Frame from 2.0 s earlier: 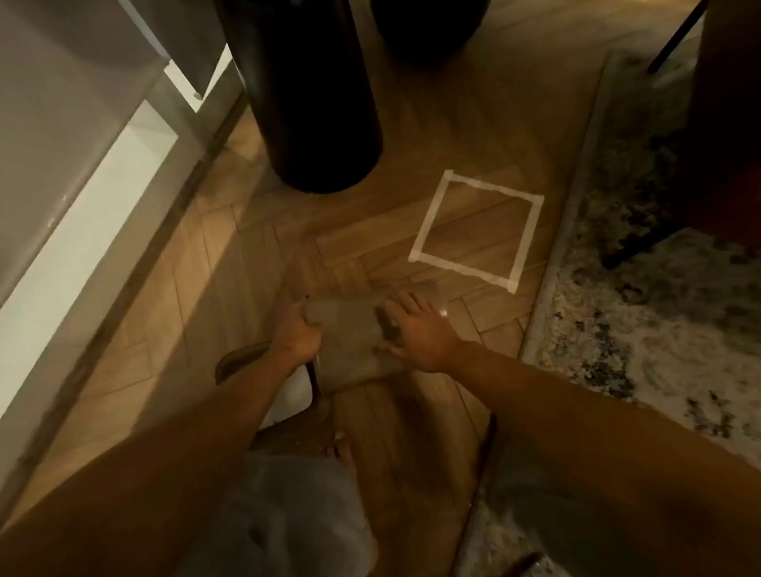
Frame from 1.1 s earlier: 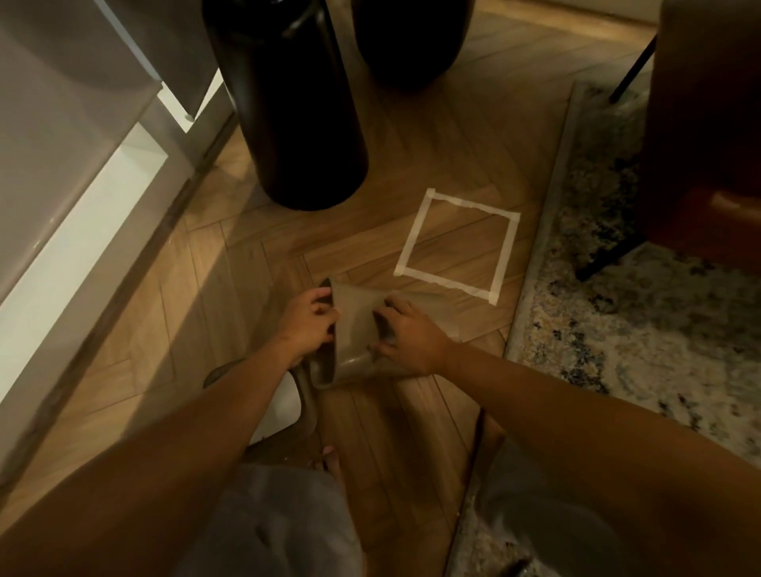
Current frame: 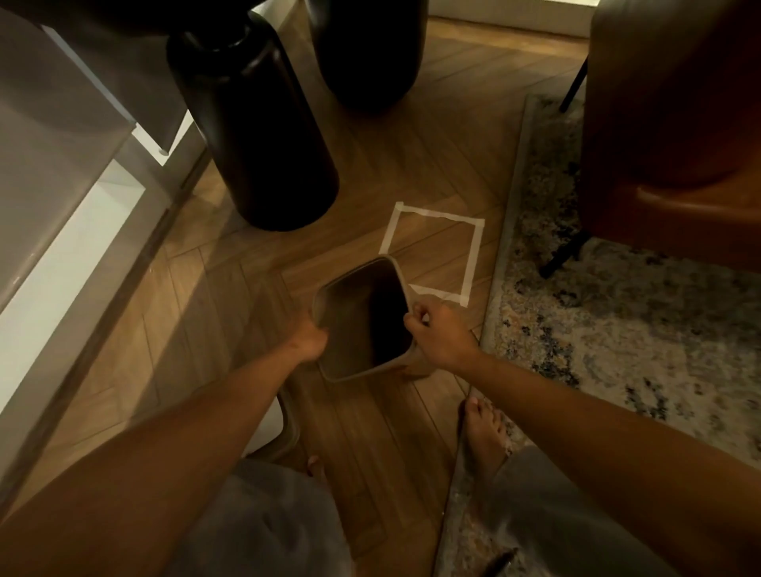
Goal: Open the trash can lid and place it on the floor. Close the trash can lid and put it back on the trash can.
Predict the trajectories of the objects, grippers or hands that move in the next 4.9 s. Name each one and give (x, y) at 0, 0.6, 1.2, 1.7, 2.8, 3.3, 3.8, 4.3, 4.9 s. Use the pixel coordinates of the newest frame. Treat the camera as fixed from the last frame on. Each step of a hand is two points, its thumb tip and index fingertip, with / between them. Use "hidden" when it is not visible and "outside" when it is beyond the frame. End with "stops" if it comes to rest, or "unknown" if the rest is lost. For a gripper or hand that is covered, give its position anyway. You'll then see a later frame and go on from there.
beige trash can body: (375, 321) (384, 328) (395, 340) (399, 343) (394, 356) stops
trash can lid with white swing flap: (269, 426) (269, 426) (269, 426) (269, 426) (230, 419) (231, 408) (226, 336) (246, 300) (357, 297)
left hand: (326, 328)/(322, 312) (326, 320)/(330, 303) (337, 331)/(340, 313) (309, 328)/(304, 312) (193, 430)/(182, 418) (205, 398)/(198, 389) (203, 335)/(204, 329) (217, 283)/(201, 270) (308, 269)/(301, 252)
right hand: (408, 315)/(414, 328) (437, 346)/(449, 360) (445, 366)/(458, 379) (415, 333)/(437, 343) (237, 395)/(245, 380) (228, 398)/(236, 385) (218, 368)/(221, 363) (282, 272)/(277, 281) (416, 237)/(401, 248)

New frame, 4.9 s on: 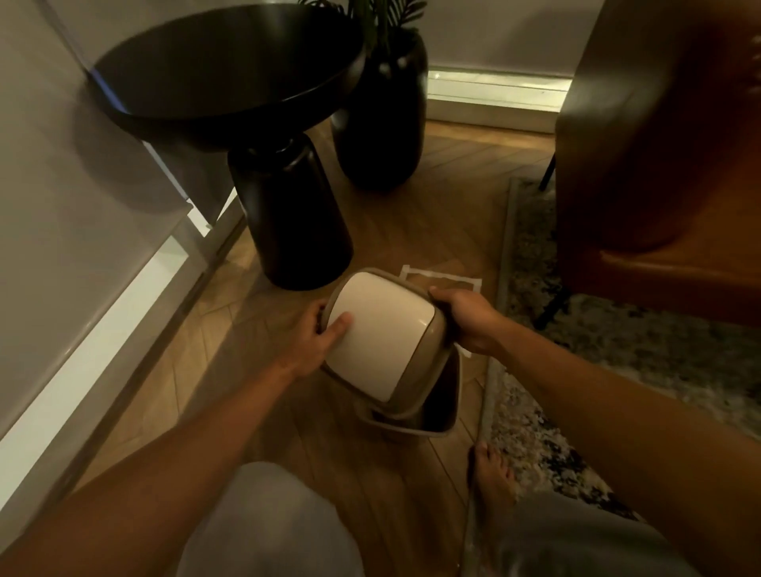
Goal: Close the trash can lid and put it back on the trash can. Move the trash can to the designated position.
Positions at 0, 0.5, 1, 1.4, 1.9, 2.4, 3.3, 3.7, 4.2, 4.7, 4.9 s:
beige trash can body: (422, 410) (422, 410) (422, 410) (422, 410) (422, 410) (422, 410) (422, 410) (422, 410) (422, 410) (413, 431) (411, 432)
trash can lid with white swing flap: (383, 337) (397, 342) (405, 355) (412, 370) (414, 373) (415, 375) (406, 375) (411, 374) (418, 370) stops
left hand: (349, 312)/(338, 302) (364, 312)/(348, 317) (368, 327)/(362, 331) (379, 349)/(373, 353) (383, 358)/(368, 355) (379, 353)/(368, 347) (373, 334)/(378, 333) (372, 337)/(376, 338) (390, 330)/(389, 328) (391, 403)/(382, 356) (385, 421)/(374, 368)
right hand: (428, 290)/(417, 299) (442, 302)/(440, 306) (439, 324)/(448, 317) (446, 339)/(457, 334) (448, 348)/(447, 338) (446, 348)/(463, 326) (375, 327)/(383, 318) (391, 322)/(390, 319) (439, 317)/(433, 338) (436, 377)/(458, 332) (431, 430)/(466, 348)

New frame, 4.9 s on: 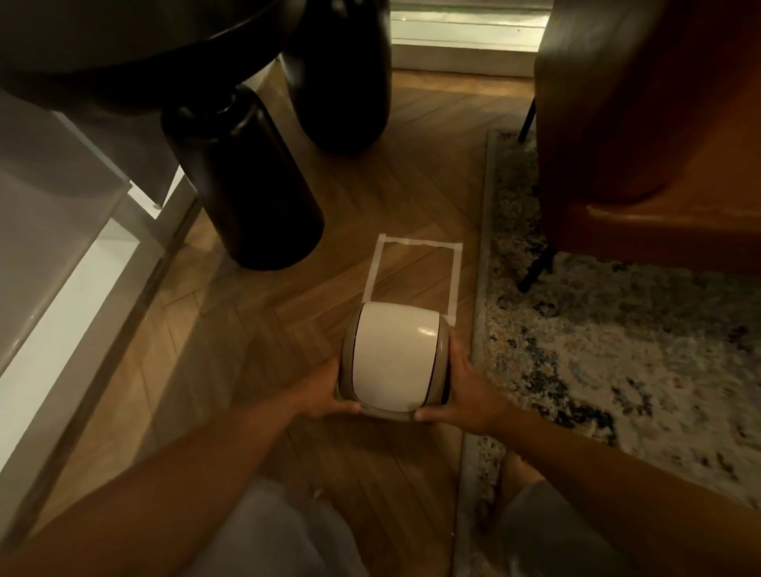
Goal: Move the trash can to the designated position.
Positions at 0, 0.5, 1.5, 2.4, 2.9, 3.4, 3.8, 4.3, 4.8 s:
beige trash can body: (392, 416) (393, 415) (393, 400) (399, 372) (403, 330) (387, 280) (373, 250) (362, 234) (360, 232)
trash can lid with white swing flap: (396, 357) (397, 355) (400, 340) (408, 315) (403, 275) (385, 227) (368, 197) (355, 182) (355, 179)
left hand: (363, 410)/(349, 352) (366, 410)/(345, 326) (379, 391)/(353, 319) (386, 362)/(372, 305) (388, 317)/(366, 281) (368, 266)/(350, 240) (352, 232)/(332, 205) (340, 213)/(322, 189) (315, 198)/(312, 193)
right hand: (412, 416)/(445, 323) (410, 415)/(449, 328) (406, 402)/(448, 325) (416, 373)/(455, 306) (419, 324)/(451, 265) (401, 272)/(429, 218) (388, 234)/(408, 194) (374, 212)/(394, 180) (394, 186)/(393, 187)

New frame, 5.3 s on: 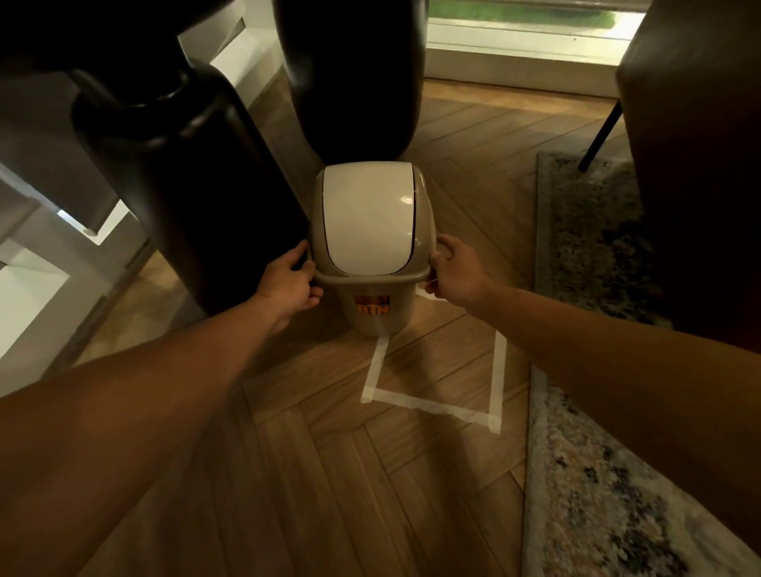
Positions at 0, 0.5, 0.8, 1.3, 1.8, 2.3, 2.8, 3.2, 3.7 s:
beige trash can body: (373, 301) (409, 319) (427, 332) (455, 362) (466, 371) (455, 359) (451, 357) (452, 360) (455, 362)
trash can lid with white swing flap: (370, 219) (412, 233) (433, 244) (466, 270) (482, 280) (472, 270) stops
left hand: (311, 262)/(301, 239) (350, 282)/(339, 251) (371, 298)/(358, 261) (402, 317)/(392, 286) (451, 356)/(406, 244) (427, 334)/(405, 241) (418, 327)/(407, 271) (408, 326)/(393, 275) (418, 336)/(398, 255)
right hand: (432, 252)/(432, 236) (472, 277)/(473, 253) (490, 298)/(498, 271) (525, 333)/(536, 300) (502, 364)/(562, 250) (481, 350)/(539, 252) (490, 353)/(522, 276) (505, 353)/(527, 287) (502, 357)/(542, 277)

